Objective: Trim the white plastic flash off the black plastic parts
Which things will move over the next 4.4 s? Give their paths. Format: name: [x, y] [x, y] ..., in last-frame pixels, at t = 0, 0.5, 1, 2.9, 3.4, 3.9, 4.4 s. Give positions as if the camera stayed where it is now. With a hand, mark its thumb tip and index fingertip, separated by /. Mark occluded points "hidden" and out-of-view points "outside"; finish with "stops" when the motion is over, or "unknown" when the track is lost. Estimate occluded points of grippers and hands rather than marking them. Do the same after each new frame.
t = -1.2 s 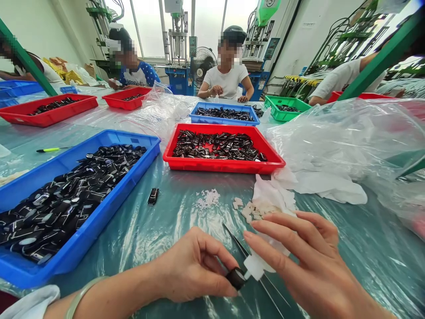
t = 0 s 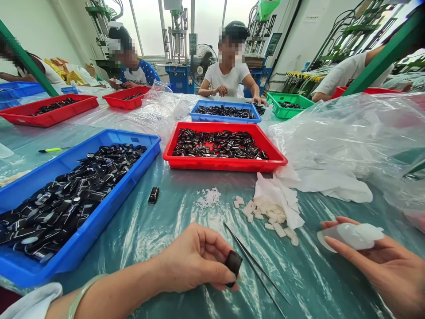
left hand: [244, 285]/[238, 267] [239, 281]/[236, 267] [232, 277]/[234, 272] [232, 275]/[235, 274] [230, 274]/[236, 276] [231, 274]/[235, 273] [232, 276]/[231, 267]

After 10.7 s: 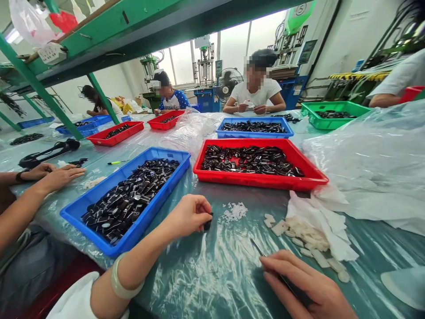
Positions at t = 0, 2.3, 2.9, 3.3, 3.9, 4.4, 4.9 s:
translucent white squeeze bottle: [406, 285] [406, 285] [308, 254] [288, 251] [282, 254] [287, 261] [287, 264]
small black plastic part: [208, 222] [258, 265] [260, 273] [259, 278] [260, 281] [261, 285] [261, 286]
left hand: [210, 215]/[209, 216] [271, 274]/[263, 270] [269, 285]/[271, 283] [268, 290]/[273, 293] [266, 295]/[272, 297] stops

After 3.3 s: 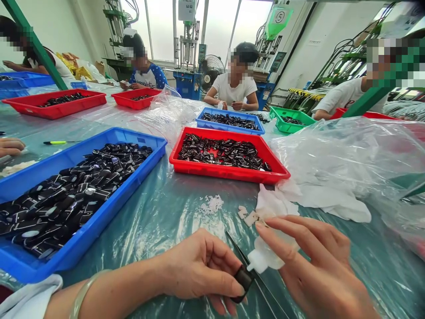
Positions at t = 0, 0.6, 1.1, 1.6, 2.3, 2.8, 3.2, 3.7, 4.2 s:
translucent white squeeze bottle: [271, 250] [267, 255] [270, 260] [273, 265] [269, 266] [265, 263] [263, 261] [269, 267] [272, 252]
small black plastic part: [242, 282] [242, 285] [243, 288] [243, 291] [241, 290] [242, 292] [242, 293] [244, 299] [244, 284]
left hand: [250, 294]/[251, 292] [248, 299]/[250, 296] [248, 303]/[250, 296] [247, 303]/[251, 299] [248, 302]/[251, 305] [250, 302]/[250, 306] [249, 305]/[247, 305] [248, 309]/[252, 309] [249, 307]/[251, 300]
right hand: [288, 247]/[257, 233] [277, 253]/[252, 239] [284, 255]/[257, 246] [287, 259]/[259, 250] [292, 269]/[255, 252] [285, 271]/[253, 249] [281, 268]/[252, 245] [286, 266]/[257, 253] [286, 237]/[260, 235]

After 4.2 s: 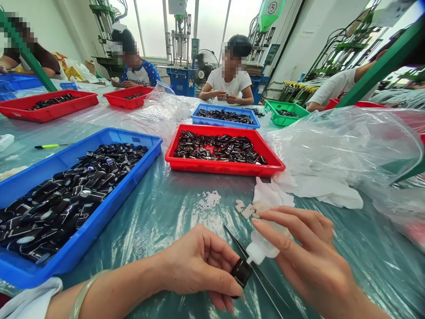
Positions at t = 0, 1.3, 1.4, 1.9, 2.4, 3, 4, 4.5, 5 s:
translucent white squeeze bottle: [267, 242] [273, 251] [273, 252] [339, 240] stops
small black plastic part: [241, 274] [241, 276] [241, 276] [238, 273] [237, 266] [231, 266] [229, 262] [228, 265] [231, 265]
left hand: [246, 295]/[248, 288] [250, 301]/[253, 294] [249, 302]/[253, 293] [244, 291]/[248, 279] [246, 281]/[243, 273] [237, 281]/[242, 271] [236, 275]/[241, 276] [235, 276]/[243, 272] [235, 277]/[239, 275]
right hand: [280, 227]/[255, 227] [281, 243]/[255, 238] [282, 240]/[257, 237] [318, 236]/[321, 228] [318, 253]/[311, 247] [278, 229]/[263, 232] [252, 273]/[233, 267] [249, 274]/[232, 270] [237, 248]/[226, 250]

